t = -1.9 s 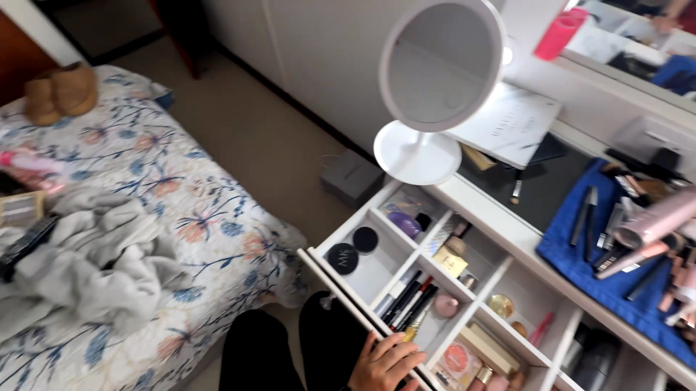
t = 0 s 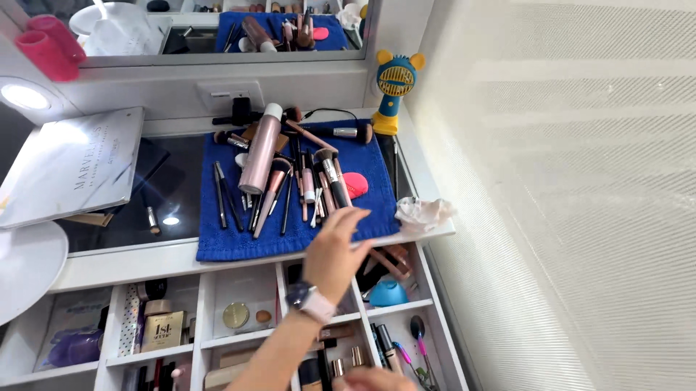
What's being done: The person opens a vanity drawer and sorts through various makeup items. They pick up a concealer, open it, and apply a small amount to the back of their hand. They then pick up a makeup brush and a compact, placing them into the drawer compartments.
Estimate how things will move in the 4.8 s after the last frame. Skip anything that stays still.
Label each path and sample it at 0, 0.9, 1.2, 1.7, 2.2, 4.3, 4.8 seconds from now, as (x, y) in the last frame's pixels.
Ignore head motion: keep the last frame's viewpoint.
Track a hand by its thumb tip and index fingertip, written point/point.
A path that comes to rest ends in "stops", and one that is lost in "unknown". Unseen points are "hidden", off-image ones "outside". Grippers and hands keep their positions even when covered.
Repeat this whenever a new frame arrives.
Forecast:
brown rectangular Focus palette: (274, 140) (274, 140) (274, 140) (274, 140) (274, 140) (274, 140) (309, 152)
left hand: (373, 248)/(370, 215) outside outside outside outside unknown

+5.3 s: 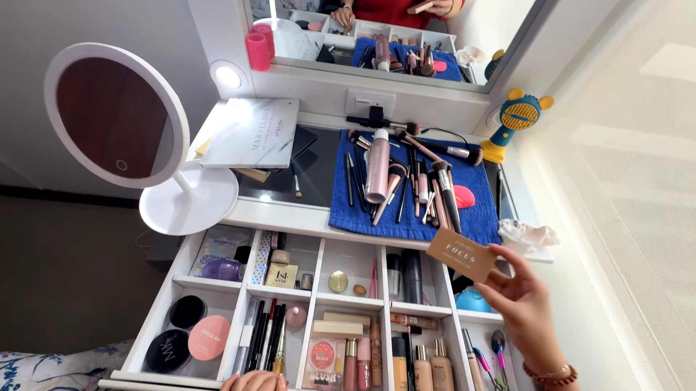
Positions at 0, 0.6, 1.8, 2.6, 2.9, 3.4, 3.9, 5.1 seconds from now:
brown rectangular Focus palette: (461, 254) (377, 273) (350, 263) stops
white cotton swab: (428, 207) (428, 207) (428, 207) (428, 207) (428, 207) (433, 192) (454, 194) hidden
right hand: (477, 292)/(490, 248) (387, 294)/(383, 266) (444, 263)/(442, 250) (474, 228)/(467, 216) (475, 227)/(479, 213) (416, 211)/(423, 205) (443, 215)/(443, 213) (510, 238)/(507, 222)

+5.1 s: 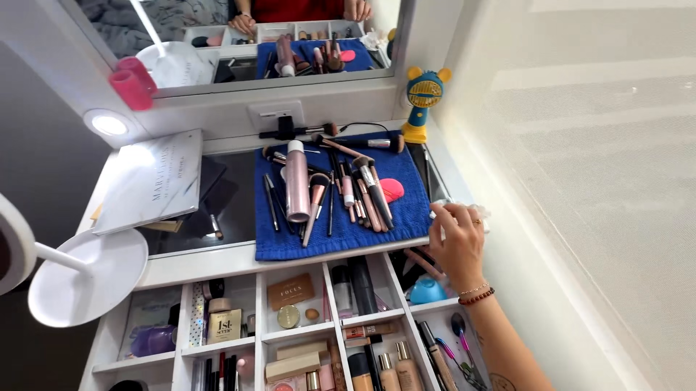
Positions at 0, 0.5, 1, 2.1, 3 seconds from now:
hot pink makeup puff: (390, 190) (390, 190) (396, 188) (306, 342) (195, 310)
right hand: (439, 221)/(431, 206) (401, 202)/(394, 186) (413, 194)/(411, 192) (324, 334)/(317, 325) (218, 304)/(201, 298)

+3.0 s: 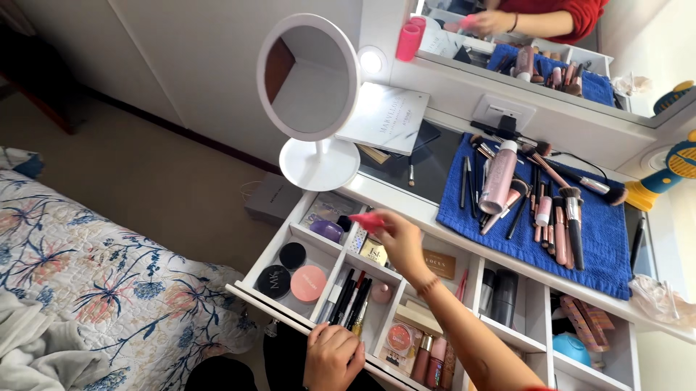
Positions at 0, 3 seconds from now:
hot pink makeup puff: (369, 222) (336, 203)
left hand: (361, 341)/(357, 347) (351, 337)/(360, 330)
right hand: (376, 229)/(368, 216) (486, 240)/(486, 226)

